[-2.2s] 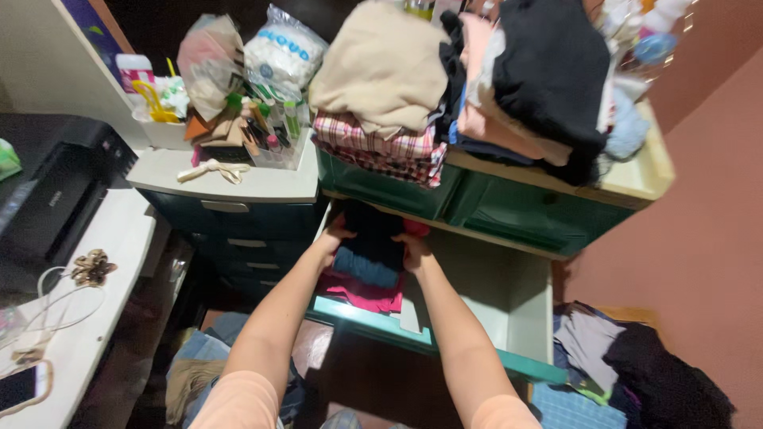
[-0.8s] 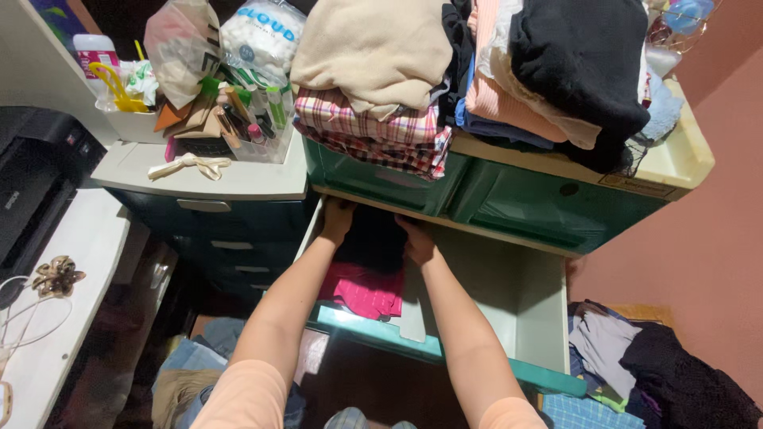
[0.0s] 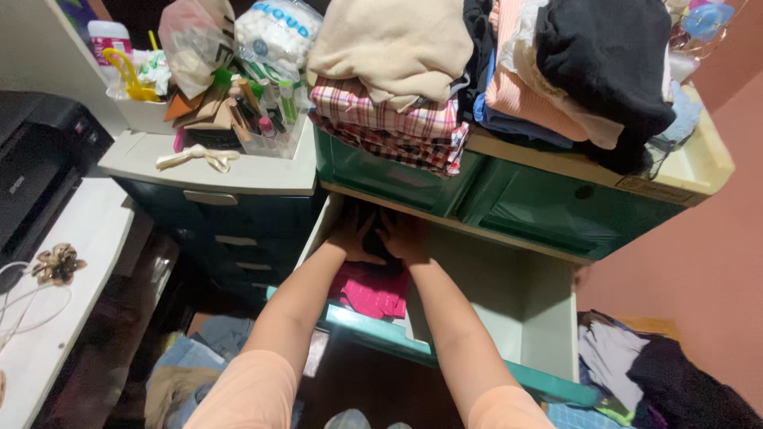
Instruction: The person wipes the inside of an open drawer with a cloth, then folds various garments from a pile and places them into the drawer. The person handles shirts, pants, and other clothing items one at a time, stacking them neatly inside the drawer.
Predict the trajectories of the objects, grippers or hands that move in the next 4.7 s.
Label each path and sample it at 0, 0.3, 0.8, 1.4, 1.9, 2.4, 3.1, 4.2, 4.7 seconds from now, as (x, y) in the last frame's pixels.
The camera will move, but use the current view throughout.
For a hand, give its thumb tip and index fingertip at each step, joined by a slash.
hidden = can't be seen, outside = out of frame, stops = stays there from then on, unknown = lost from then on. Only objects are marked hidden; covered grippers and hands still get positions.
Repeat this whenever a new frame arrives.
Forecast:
folded navy and blue clothes: (374, 242) (372, 227) (427, 263) stops
black-topped stack of folded black and white clothes: (602, 62) (602, 62) (602, 62) (613, 0) (620, 2) (596, 10) (628, 6) (631, 32) (560, 116)
left hand: (379, 263)/(371, 212) (374, 269)/(364, 241) (415, 77)/(429, 5) (515, 92)/(518, 55) (545, 46)/(556, 49) (537, 38)/(542, 59) (534, 62)/(531, 71) outside/(635, 5) (624, 64)/(553, 11)
right hand: (377, 231)/(382, 207) (382, 247)/(385, 226) (447, 119)/(450, 118) (601, 65)/(626, 2) (592, 82)/outside (693, 47)/outside (722, 6)/outside (682, 101)/(654, 76) (685, 107)/(646, 85)

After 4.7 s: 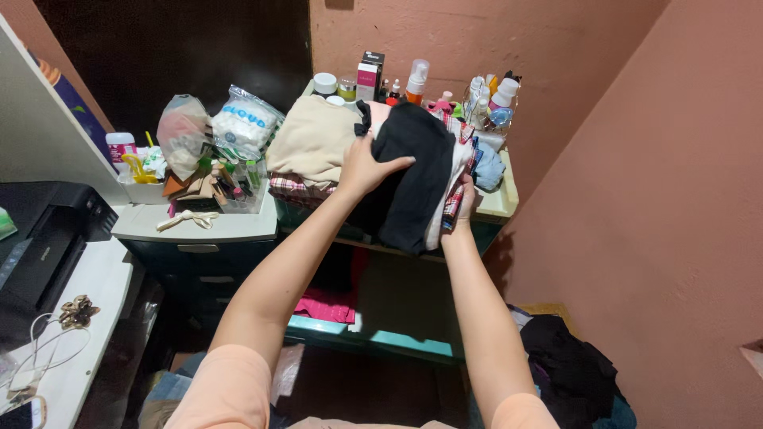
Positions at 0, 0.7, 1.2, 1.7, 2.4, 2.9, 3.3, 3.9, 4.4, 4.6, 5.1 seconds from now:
black-topped stack of folded black and white clothes: (415, 176) (415, 182) (395, 199) (364, 303) (322, 284) (320, 264) (318, 264) (318, 273) (314, 257) stops
folded peach and blue tops: (378, 117) (378, 117) (378, 117) (378, 117) (378, 117) (378, 117) (378, 117) (378, 117) (378, 117) (378, 117) (389, 139)
left hand: (409, 163)/(378, 138) (415, 145)/(379, 131) (373, 174)/(385, 175) (348, 279)/(360, 282) (308, 265)/(314, 270) (313, 248)/(303, 236) (321, 260)/(307, 235) (321, 258)/(314, 237) (345, 280)/(341, 270) (377, 236)/(383, 231) (385, 199)/(389, 199)
right hand: (465, 170)/(447, 159) (465, 185)/(440, 168) (448, 194)/(423, 183) (390, 297)/(381, 290) (344, 267)/(337, 273) (342, 251)/(346, 241) (332, 250)/(345, 235) (320, 256)/(324, 239) (346, 244)/(345, 236) (382, 194)/(386, 170) (411, 160)/(407, 145)

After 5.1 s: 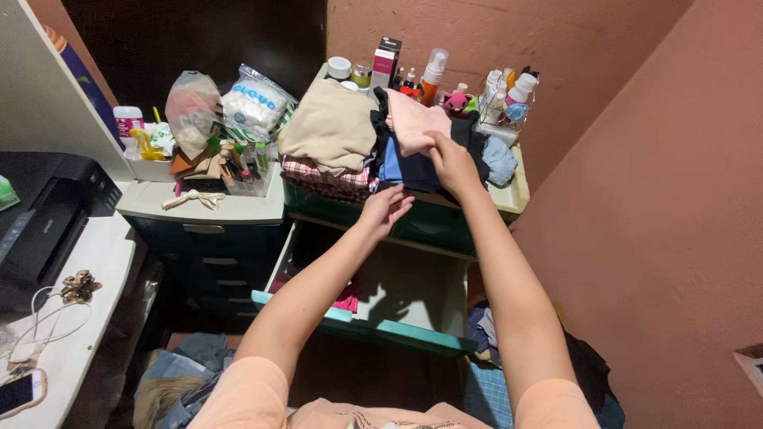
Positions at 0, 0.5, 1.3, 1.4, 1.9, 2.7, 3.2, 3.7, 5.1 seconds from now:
folded peach and blue tops: (417, 125) (424, 124) (425, 179) (434, 185) (405, 272) (382, 276) (380, 280) (382, 273) (382, 273)
small folded black garment: (463, 131) (463, 131) (463, 131) (463, 131) (463, 131) (463, 131) (463, 131) (463, 131) (419, 289)
left hand: (398, 187)/(401, 188) (398, 173)/(409, 170) (394, 165)/(429, 160) (401, 175)/(433, 168) (395, 272)/(402, 271) (374, 276)/(375, 277) (376, 282)/(372, 281) (384, 249)/(387, 245) (420, 271)/(426, 269)
right hand: (431, 149)/(428, 134) (435, 154)/(431, 129) (469, 184)/(469, 178) (473, 191)/(451, 187) (425, 273)/(414, 268) (396, 276)/(391, 276) (388, 279)/(387, 283) (426, 190)/(425, 187) (433, 289)/(426, 279)

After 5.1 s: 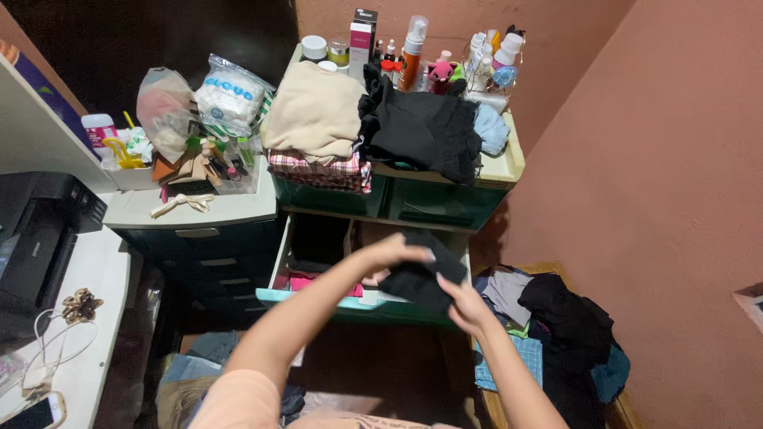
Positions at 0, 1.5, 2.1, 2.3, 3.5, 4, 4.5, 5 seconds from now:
small folded black garment: (423, 274) (385, 243) (382, 248) (382, 248) (382, 248) (382, 248) (382, 248) hidden
folded smooth black garment: (423, 133) (423, 133) (423, 133) (423, 133) (424, 170) (412, 243) (398, 288) (387, 260)
left hand: (423, 255)/(429, 251) (380, 255)/(364, 229) (409, 236)/(406, 227) (403, 230)/(400, 221) (409, 185)/(388, 140) (392, 226)/(400, 222) (377, 273)/(381, 267) (369, 235)/(358, 222)
right hand: (438, 271)/(430, 261) (391, 259)/(398, 255) (383, 151)/(390, 126) (379, 154)/(393, 122) (481, 129)/(454, 125) (450, 199)/(425, 207) (416, 287)/(415, 269) (398, 247)/(408, 241)

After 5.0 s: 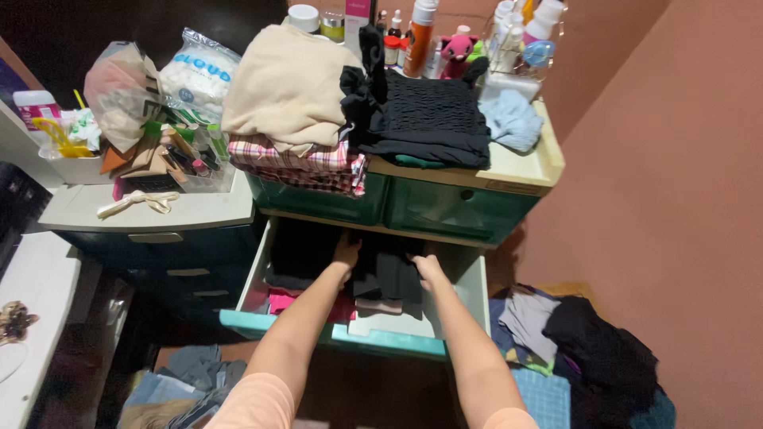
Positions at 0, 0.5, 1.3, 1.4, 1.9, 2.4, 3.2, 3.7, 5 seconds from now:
black smocked ruffled top: (426, 119) (426, 119) (426, 119) (417, 117) (419, 116) (409, 107) (452, 118) (432, 217) (389, 277)
left hand: (366, 240)/(354, 224) (371, 266)/(365, 237) (334, 121)/(329, 94) (334, 108)/(317, 63) (342, 119)/(315, 69) (343, 123)/(317, 70) (406, 147)/(365, 52) (395, 186)/(412, 177) (364, 254)/(360, 236)
right hand: (400, 255)/(412, 247) (377, 274)/(395, 256) (448, 108)/(450, 101) (467, 103)/(477, 96) (453, 117)/(481, 125) (444, 116)/(450, 82) (498, 97)/(486, 47) (532, 143)/(475, 134) (413, 255)/(409, 248)

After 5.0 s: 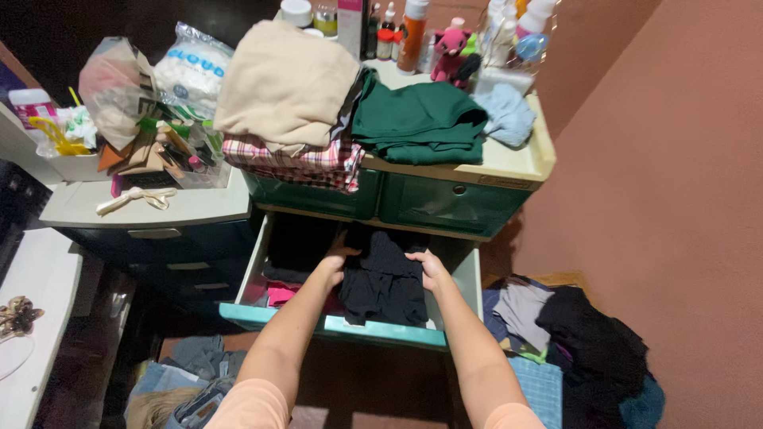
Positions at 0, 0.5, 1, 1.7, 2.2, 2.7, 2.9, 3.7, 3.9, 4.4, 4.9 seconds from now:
black smocked ruffled top: (384, 274) (377, 278) (383, 282) (391, 289) stops
folded dark green garment: (420, 122) (420, 122) (420, 122) (428, 125) (434, 125) (437, 122) (436, 121) (444, 233) (425, 281) (388, 296) (373, 270)
left hand: (359, 251)/(355, 233) (358, 236)/(346, 217) (373, 272)/(363, 248) (422, 156)/(410, 120) (429, 168)/(430, 142) (430, 171)/(447, 137) (433, 163)/(448, 132) (412, 203)/(406, 193) (401, 257)/(409, 259) (360, 262)/(372, 271) (356, 228)/(352, 224)
right hand: (407, 252)/(404, 244) (395, 241)/(398, 237) (413, 239)/(405, 235) (456, 137)/(464, 124) (454, 151)/(459, 150) (472, 163)/(467, 160) (458, 169)/(450, 176) (464, 225)/(451, 216) (442, 266)/(433, 263) (404, 287)/(405, 279) (389, 250)/(392, 250)

